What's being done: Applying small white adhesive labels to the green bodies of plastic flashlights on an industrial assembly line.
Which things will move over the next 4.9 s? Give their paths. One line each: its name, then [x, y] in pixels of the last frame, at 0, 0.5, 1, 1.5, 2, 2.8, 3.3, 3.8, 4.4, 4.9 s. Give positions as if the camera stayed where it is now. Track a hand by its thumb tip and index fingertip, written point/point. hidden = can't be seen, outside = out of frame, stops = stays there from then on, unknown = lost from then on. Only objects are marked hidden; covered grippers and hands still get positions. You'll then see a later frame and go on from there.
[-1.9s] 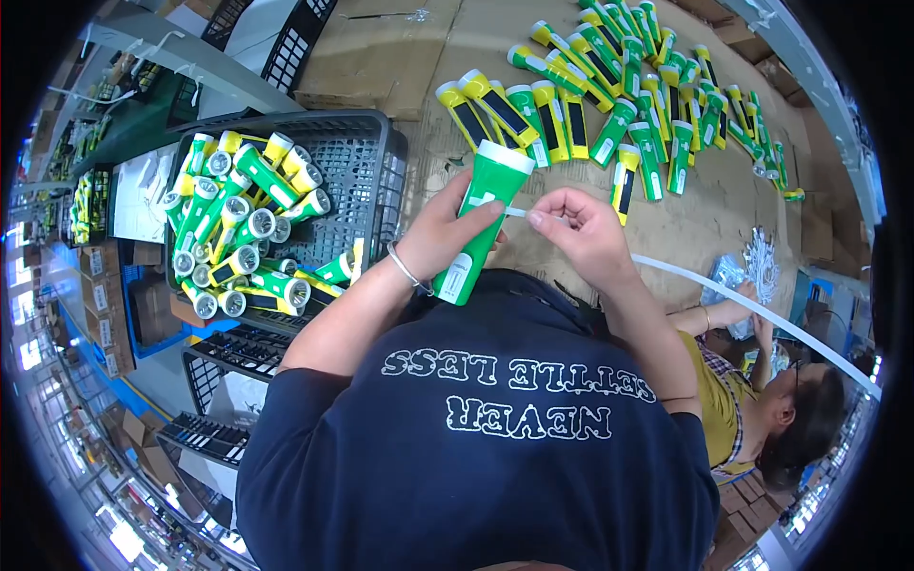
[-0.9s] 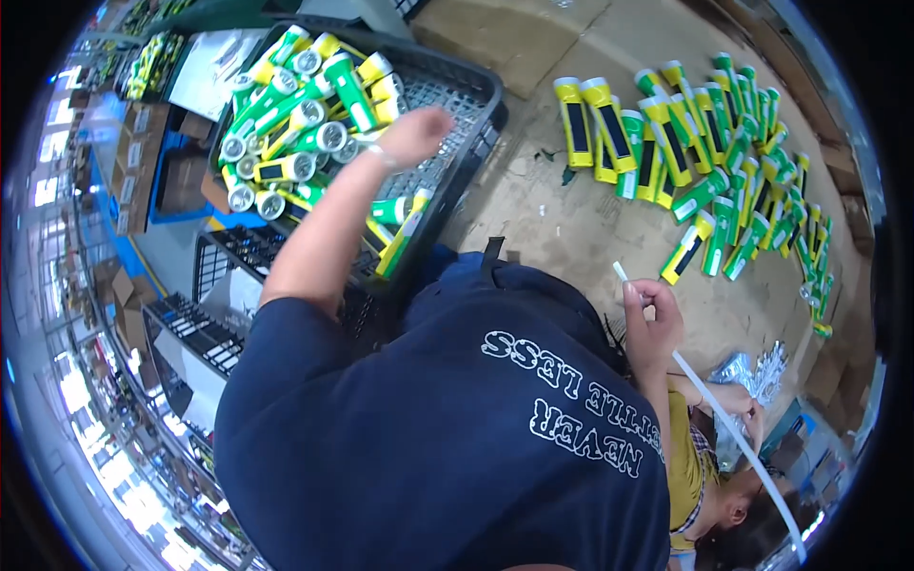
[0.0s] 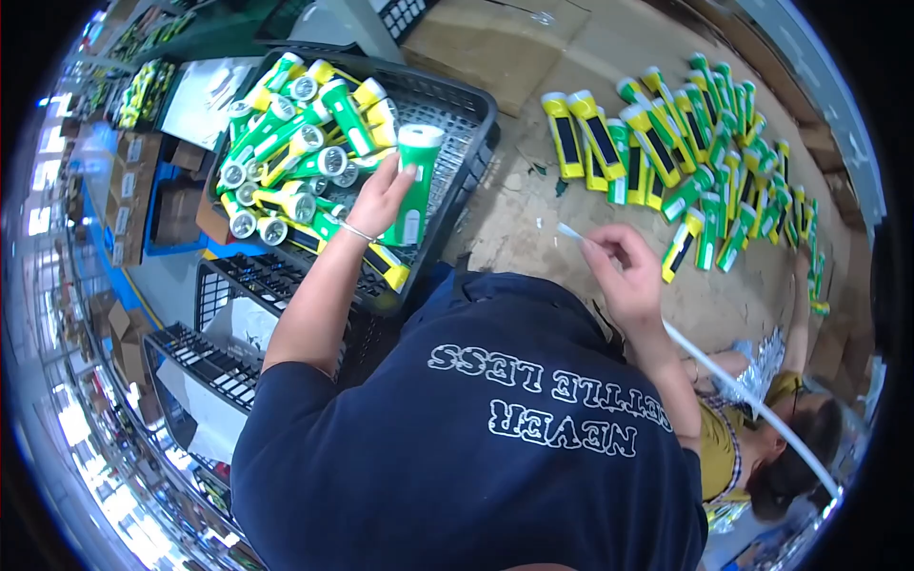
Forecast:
long white label strip: [728, 380] [734, 389] [728, 370] [732, 369] [730, 389] [701, 327] [692, 304] [716, 323] [728, 344] [729, 445]
green and yellow flashlight: [411, 186] [558, 218] [529, 199] [546, 202] [622, 132] stops
green and yellow flashlight: hidden hidden hidden hidden hidden [287, 153] [319, 160] [477, 191] [515, 207] [623, 247]
left hand: [410, 172]/[416, 162] [543, 191]/[560, 165] [517, 178]/[527, 162] [551, 187]/[551, 181] [607, 139]/[599, 125] [304, 179]/[309, 148] [329, 172]/[321, 148] [472, 185]/[492, 153] [529, 197]/[535, 179] [633, 231]/[633, 235]
right hand: [585, 247]/[589, 244] [567, 221]/[566, 216] [599, 229]/[597, 210] [612, 262]/[619, 257] [646, 302]/[653, 302] [591, 263]/[596, 260] [559, 242]/[564, 239] [551, 219]/[554, 214] [568, 240]/[577, 234] [647, 293]/[653, 293]

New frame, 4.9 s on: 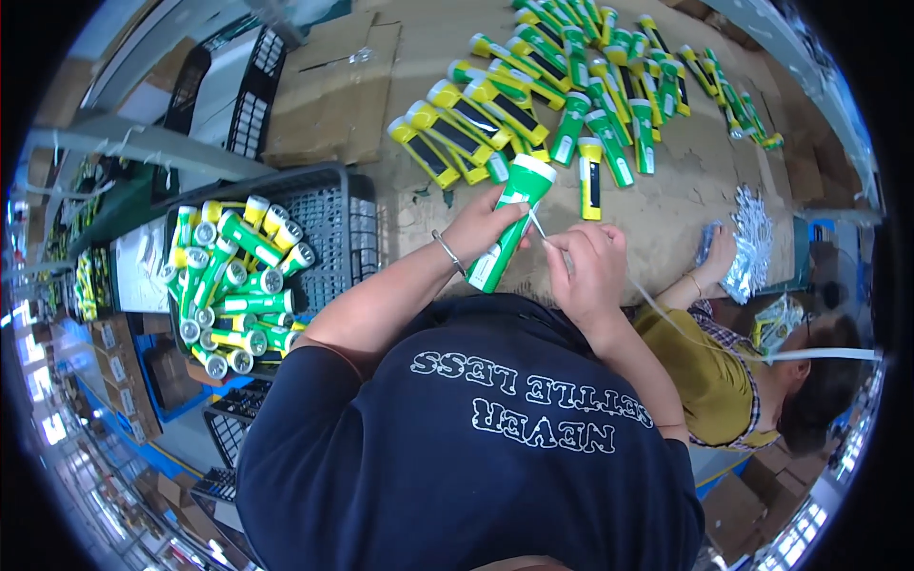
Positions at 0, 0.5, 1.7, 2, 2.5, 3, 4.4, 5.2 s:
long white label strip: [721, 350] [739, 342] [648, 268] [750, 280] [682, 292] [688, 281] [703, 299] [632, 254]
green and yellow flashlight: [508, 223] [547, 135] [550, 105] stops
green and yellow flashlight: hidden hidden [305, 287] [304, 245] [418, 248] [418, 249] [567, 107] [567, 107]
left hand: [515, 200]/[521, 203] [531, 114]/[541, 122] [317, 282]/[297, 279] [292, 222]/[319, 217] [436, 246]/[413, 186] [429, 227]/[428, 202] [408, 156]/[414, 145] [305, 268]/[319, 251]
right hand: [548, 252]/[552, 250] [587, 293]/[596, 292] [463, 251]/[466, 248] [450, 243]/[453, 237] [456, 241]/[457, 232] [460, 244]/[458, 227] [550, 272]/[553, 273] [434, 262]/[434, 256]

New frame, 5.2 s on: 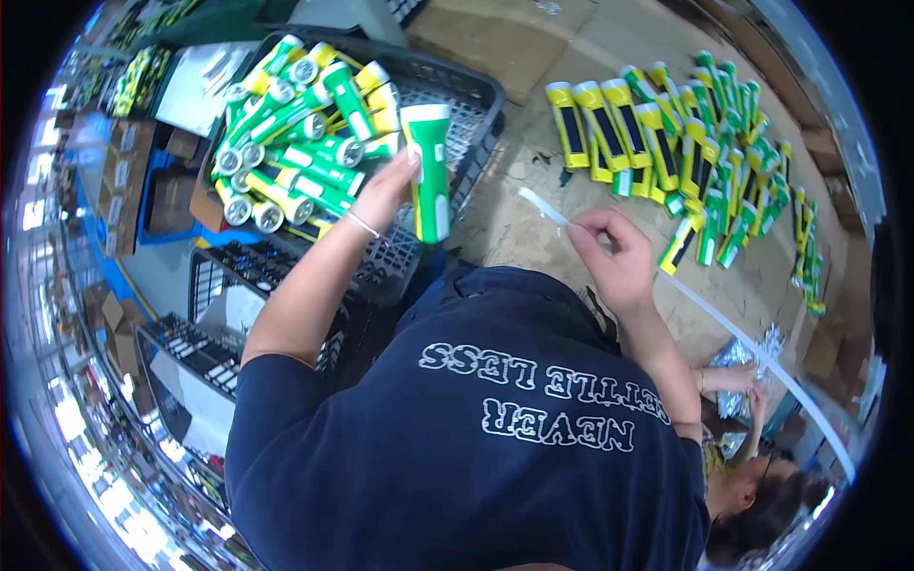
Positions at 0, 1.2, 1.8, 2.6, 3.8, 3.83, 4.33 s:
long white label strip: [735, 331] [728, 408] [757, 411] [708, 350] [735, 380] [740, 366] [744, 375]
green and yellow flashlight: [428, 173] [579, 220] [663, 146] [683, 130] stops
green and yellow flashlight: hidden [391, 206] [370, 208] [356, 210] [576, 228] [573, 226] [572, 220]
left hand: [414, 160]/[431, 153] [572, 212]/[577, 190] [652, 121]/[650, 128] [345, 216]/[365, 192] [558, 205]/[571, 185] [556, 203]/[569, 186] [563, 203]/[561, 185]
right hand: [571, 234]/[574, 229] [600, 242]/[606, 238] [636, 301]/[642, 304] [560, 243]/[559, 244] [583, 234]/[587, 218] [581, 239]/[585, 218] [625, 257]/[628, 255]

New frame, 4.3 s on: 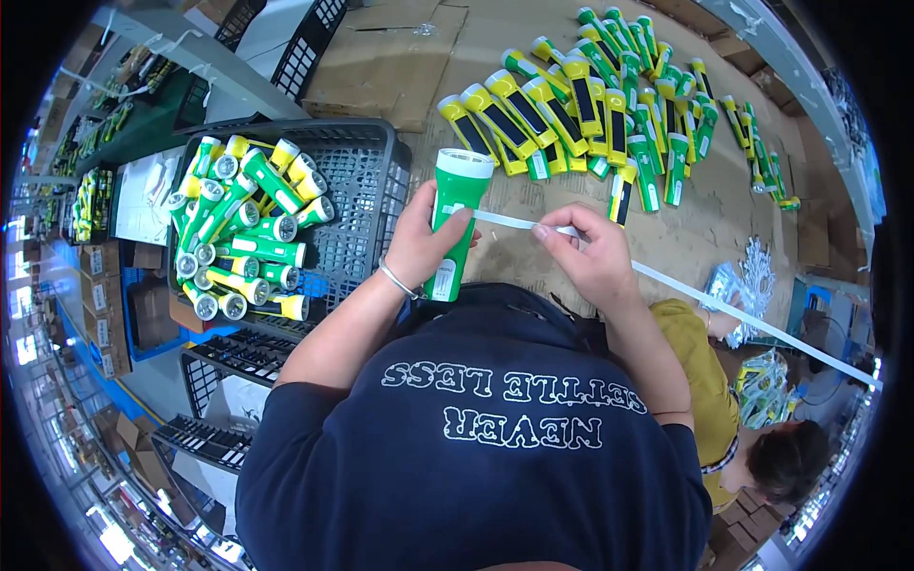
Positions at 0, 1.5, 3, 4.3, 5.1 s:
long white label strip: [710, 301] [750, 325] [654, 266] [686, 292] [739, 354]
green and yellow flashlight: [453, 224] [543, 85] [550, 115] stops
green and yellow flashlight: hidden hidden [378, 197] [442, 222] [587, 91]
left hand: [464, 210]/[461, 194] [517, 94]/[519, 87] [363, 178]/[391, 163] [452, 204]/[456, 190] [599, 99]/[581, 91]
right hand: [538, 236]/[542, 233] [617, 302]/[623, 307] [486, 223]/[488, 216] [496, 230]/[501, 227] [583, 293]/[590, 293]

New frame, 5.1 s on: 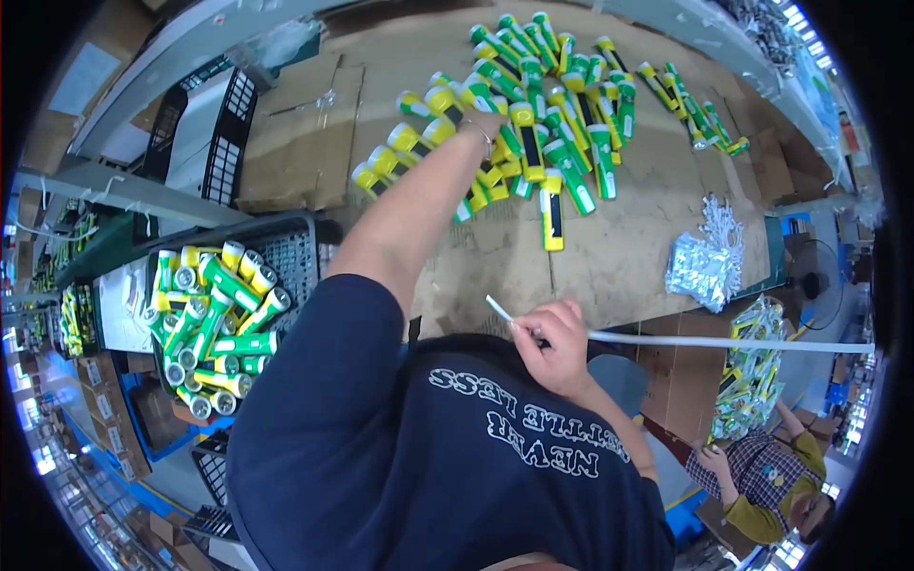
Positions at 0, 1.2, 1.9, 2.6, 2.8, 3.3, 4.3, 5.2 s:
long white label strip: [695, 341] [582, 293] [596, 291] [611, 301] [618, 308] [663, 334] [655, 290] [600, 330]
green and yellow flashlight: [493, 114] [462, 118] [462, 118] [462, 118] [462, 118] [462, 118] hidden hidden
green and yellow flashlight: hidden [239, 334] [333, 306] [329, 300] [340, 296] [425, 210] [516, 146] [516, 146]
green and yellow flashlight: hidden hidden hidden hidden hidden hidden [236, 271] [340, 318]
left hand: [506, 118]/[488, 115] [275, 312]/[240, 295] [379, 294]/[361, 244] [368, 274]/[362, 248] [373, 266]/[371, 246] [412, 185]/[430, 192] [252, 265]/[247, 253] [312, 296]/[338, 265]
right hand: [515, 329]/[520, 328] [393, 317]/[394, 313] [393, 292]/[394, 289] [411, 285]/[414, 259] [428, 288]/[427, 275] [502, 330]/[506, 327] [493, 285]/[495, 286] [387, 306]/[388, 300]

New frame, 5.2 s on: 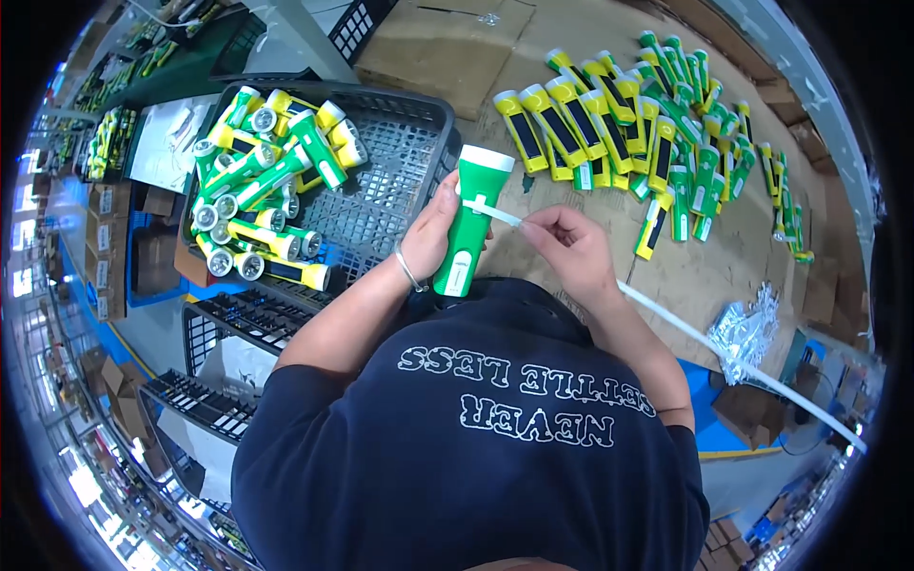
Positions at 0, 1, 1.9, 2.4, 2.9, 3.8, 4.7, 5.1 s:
long white label strip: [707, 343] [740, 311] [743, 356] [691, 324] [697, 309] [710, 346] [740, 390] [744, 364]
green and yellow flashlight: [470, 221] [534, 186] [592, 124] [605, 128] [605, 128] [605, 128] hidden hidden
green and yellow flashlight: hidden hidden hidden [275, 176] [432, 186] [469, 198] [590, 117] [606, 102]
left hand: [448, 184]/[472, 170] [535, 156]/[543, 171] [570, 132]/[570, 96] [287, 181]/[284, 159] [427, 162]/[447, 161] [473, 177]/[481, 157] [595, 107]/[585, 107] [523, 109]/[467, 95]
right hand: [523, 232]/[523, 227] [579, 289]/[585, 289] [610, 299]/[614, 299] [524, 274]/[529, 270] [494, 203]/[498, 198] [543, 217]/[540, 198] [625, 313]/[631, 312] [612, 304]/[617, 302]

